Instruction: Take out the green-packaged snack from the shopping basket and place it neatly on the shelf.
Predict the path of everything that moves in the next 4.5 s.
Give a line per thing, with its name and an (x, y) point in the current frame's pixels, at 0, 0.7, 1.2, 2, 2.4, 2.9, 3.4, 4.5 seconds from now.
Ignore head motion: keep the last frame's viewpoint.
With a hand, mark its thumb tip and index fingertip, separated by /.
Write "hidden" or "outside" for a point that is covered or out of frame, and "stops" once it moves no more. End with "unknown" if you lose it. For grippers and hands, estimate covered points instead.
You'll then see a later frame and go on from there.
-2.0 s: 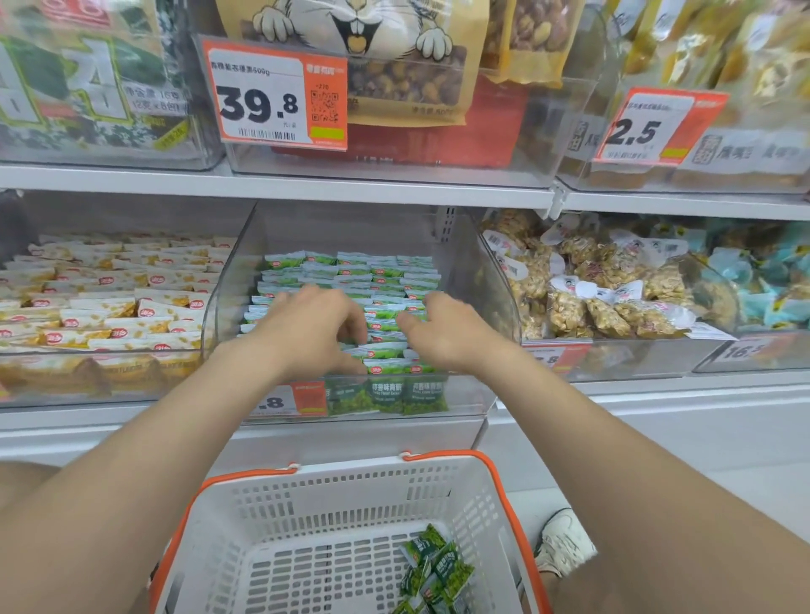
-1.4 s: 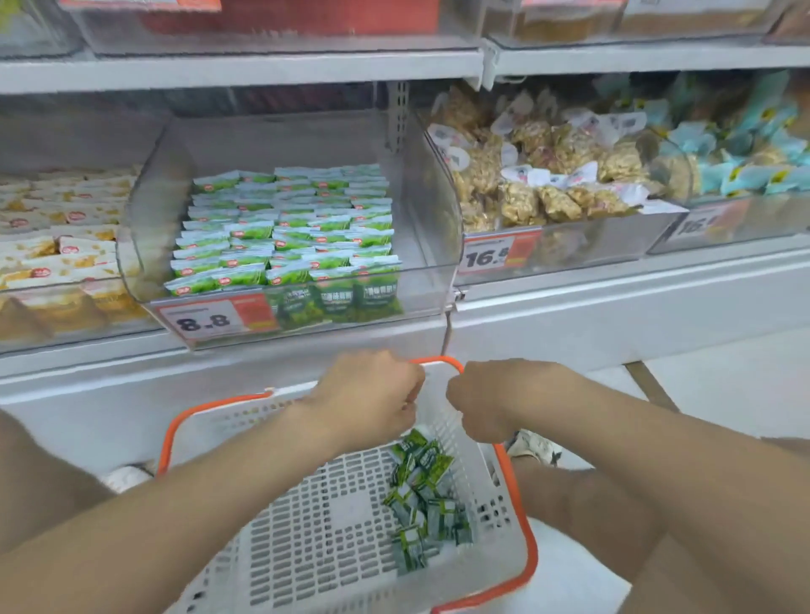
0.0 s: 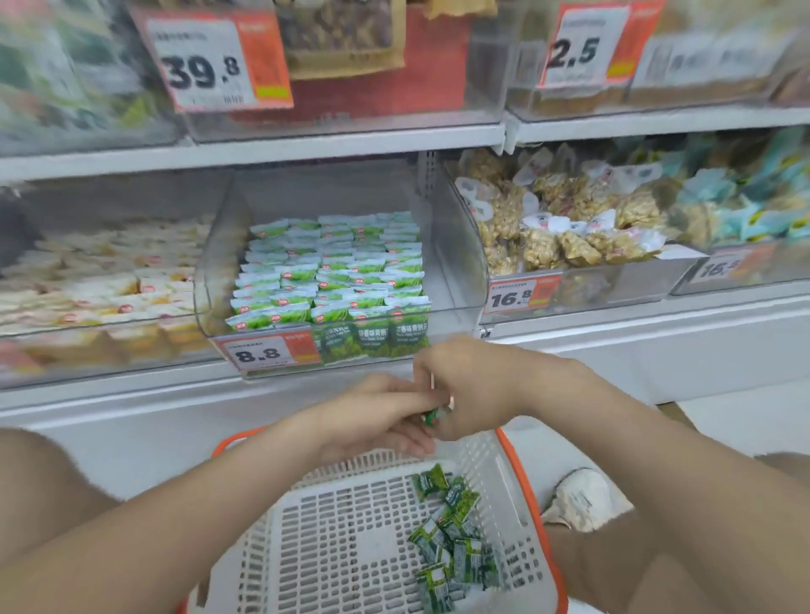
green snack packet: (434, 413) (377, 242) (415, 218) hidden hidden (409, 212) hidden hidden
left hand: (451, 398)/(445, 419) (386, 278)/(379, 278) (374, 287)/(353, 248) (371, 287)/(351, 251) (365, 281)/(335, 246) (353, 282)/(325, 248) (356, 288)/(330, 254) (321, 251)/(278, 222)
right hand: (435, 433)/(427, 391) (385, 237)/(379, 241) (442, 215)/(428, 207) (421, 191)/(413, 185) (408, 229)/(417, 226) (381, 226)/(399, 226) (384, 207)/(414, 202) (416, 215)/(407, 202)

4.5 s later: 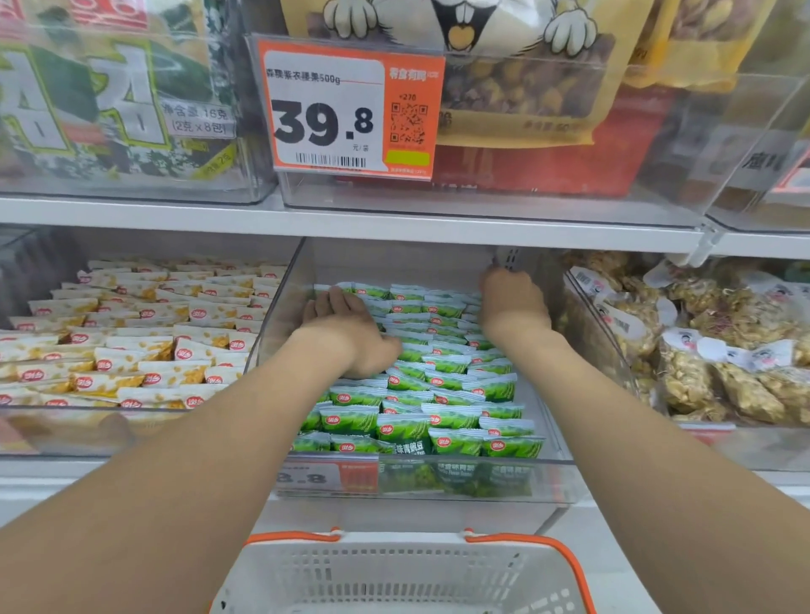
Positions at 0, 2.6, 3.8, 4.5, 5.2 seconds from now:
green snack packet: hidden outside (474, 404) (545, 315) (529, 317)
left hand: (396, 335)/(349, 291) (465, 603)/outside (500, 429)/(474, 386) (473, 420)/(447, 381) (458, 423)/(450, 377)
right hand: (513, 305)/(502, 287) outside (487, 407)/(490, 433) (564, 336)/(561, 317) (536, 295)/(516, 281)

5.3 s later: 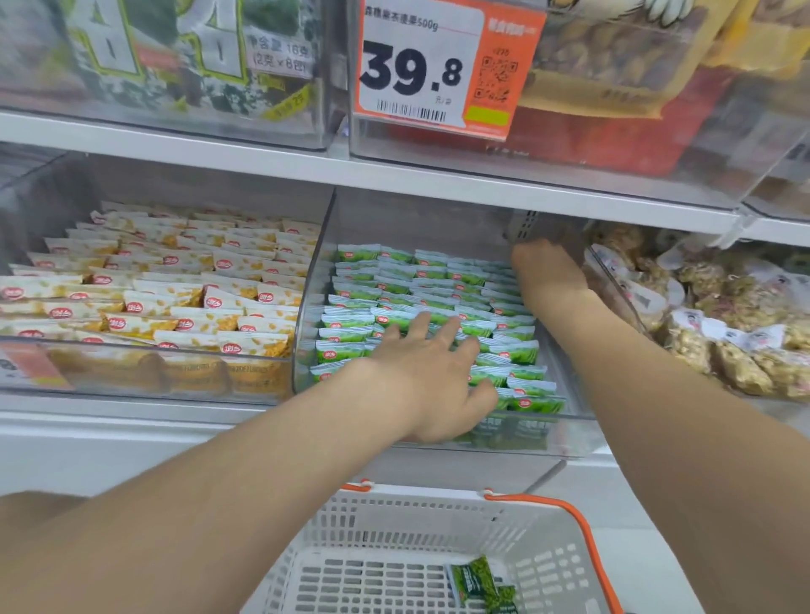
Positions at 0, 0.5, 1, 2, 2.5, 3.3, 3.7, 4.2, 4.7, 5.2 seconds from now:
green snack packet: hidden hidden hidden (485, 606) (505, 446) hidden hidden hidden (542, 300) (542, 300)
left hand: (488, 379)/(476, 339) (542, 398)/(523, 391) outside/(513, 613) (449, 567)/(467, 561) (526, 503)/(501, 472) (509, 399)/(476, 341) (503, 398)/(470, 339) (504, 394)/(472, 365) (510, 605)/(485, 594) outside
right hand: (558, 274)/(538, 263) (578, 413)/(559, 404) outside outside/(494, 601) (523, 447)/(538, 471) (570, 295)/(559, 273) (559, 278)/(536, 269) (560, 312)/(539, 292) (555, 612)/(522, 592) outside

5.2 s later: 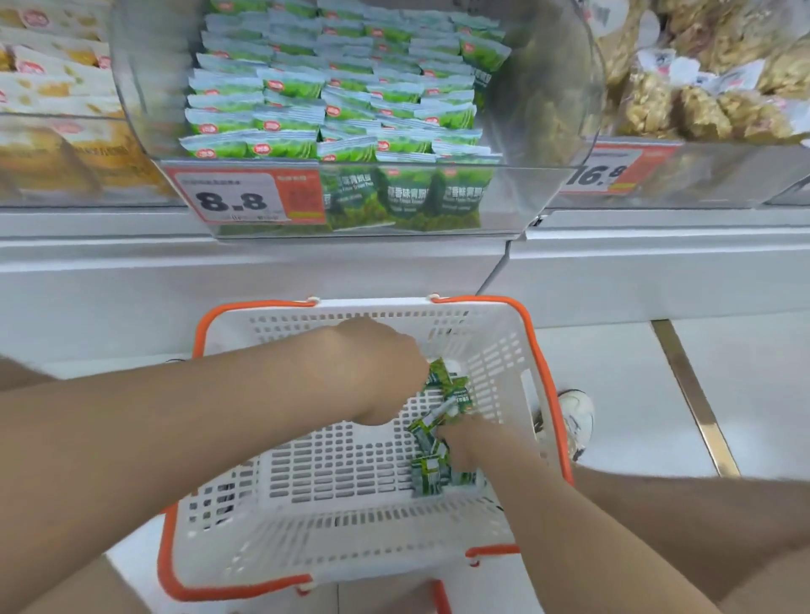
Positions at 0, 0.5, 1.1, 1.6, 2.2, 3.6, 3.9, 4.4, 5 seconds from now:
green snack packet: hidden (416, 379) (408, 263) (526, 33) hidden (483, 63) stops
green snack packet: hidden hidden (471, 507) (471, 507) hidden hidden hidden (411, 356) (409, 48)
left hand: (388, 381)/(383, 386) (368, 360)/(364, 362) (385, 310)/(368, 266) (404, 101)/(387, 106) (384, 135)/(384, 112) (419, 386)/(411, 394) (417, 375)/(408, 383) (374, 398)/(394, 338) (453, 73)/(400, 100)
right hand: (464, 452)/(443, 433) (418, 389)/(422, 374) (385, 273)/(406, 279) (516, 32)/(552, 43) (499, 38)/(474, 21) (473, 469)/(457, 458) (473, 465)/(463, 467) (424, 324)/(410, 336) (458, 35)/(446, 53)

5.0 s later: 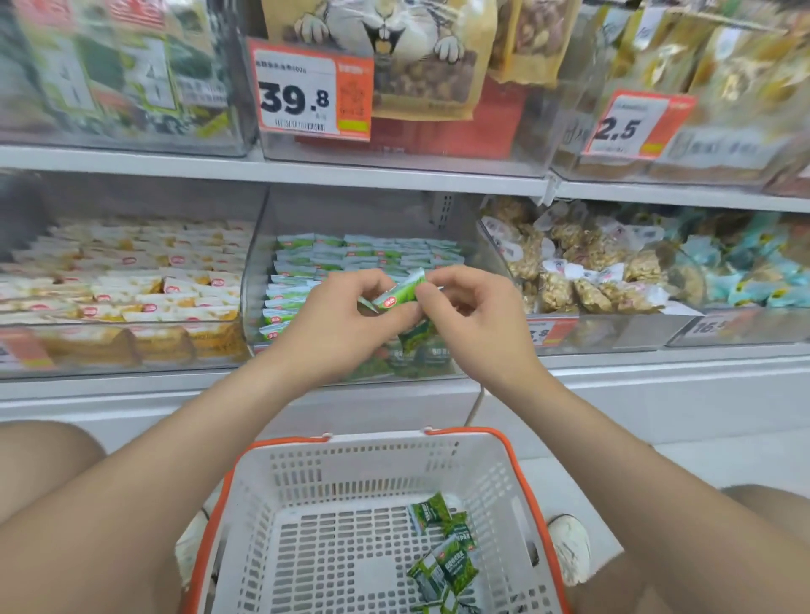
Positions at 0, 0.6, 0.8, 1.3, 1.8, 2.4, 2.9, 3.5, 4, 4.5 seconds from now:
green snack packet: (400, 296) (471, 262) (451, 276) (451, 278) (451, 280) (451, 280) (451, 280) (451, 280) (451, 280) hidden
green snack packet: (429, 513) (429, 513) (429, 513) (429, 513) (429, 513) (429, 513) (427, 517) (406, 482) (397, 371) (414, 294)
left hand: (422, 305)/(396, 314) (410, 311)/(398, 289) (408, 330)/(394, 303) (408, 331)/(394, 306) (421, 335)/(401, 328) (398, 488)/(394, 496) (389, 498)/(387, 502) (358, 461)/(368, 462) (391, 342)/(385, 349) (402, 262)/(403, 264)
right hand: (424, 286)/(419, 292) (462, 265)/(470, 260) (475, 264)/(466, 257) (466, 259)/(450, 250) (461, 308)/(451, 310) (458, 500)/(441, 495) (449, 530)/(440, 507) (405, 497)/(407, 485) (365, 374)/(406, 373) (400, 297)/(415, 279)

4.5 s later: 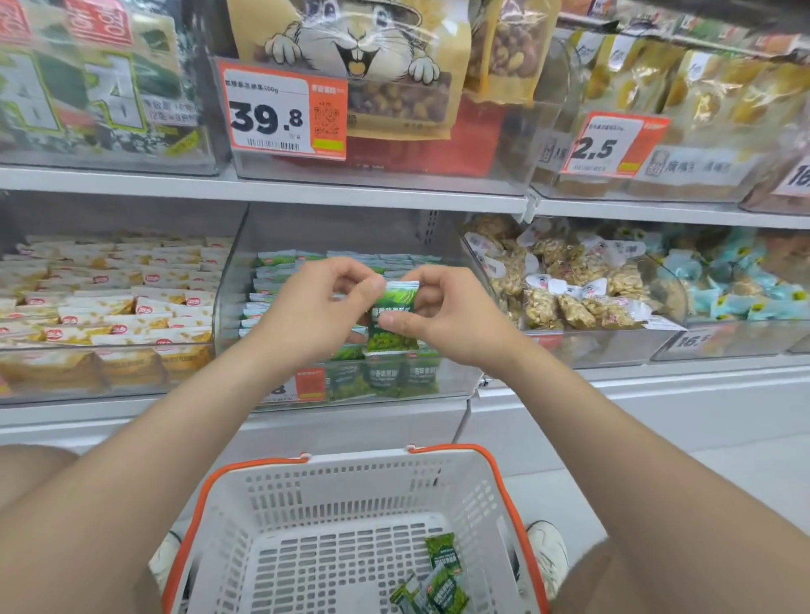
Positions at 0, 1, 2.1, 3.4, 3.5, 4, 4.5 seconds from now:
green snack packet: (394, 315) (439, 318) hidden (437, 311) stops
green snack packet: hidden hidden hidden (419, 606) (421, 594) (426, 478) (442, 392)
left hand: (381, 282)/(382, 285) (399, 344)/(387, 330) (406, 345)/(391, 333) outside (421, 600)/(409, 610) (425, 452)/(442, 476) (441, 423)/(430, 399)
right hand: (379, 318)/(395, 299) (452, 292)/(438, 291) (450, 295)/(453, 295) (475, 551)/(469, 555) (479, 535)/(475, 545) (440, 463)/(446, 464) (432, 382)/(435, 367)

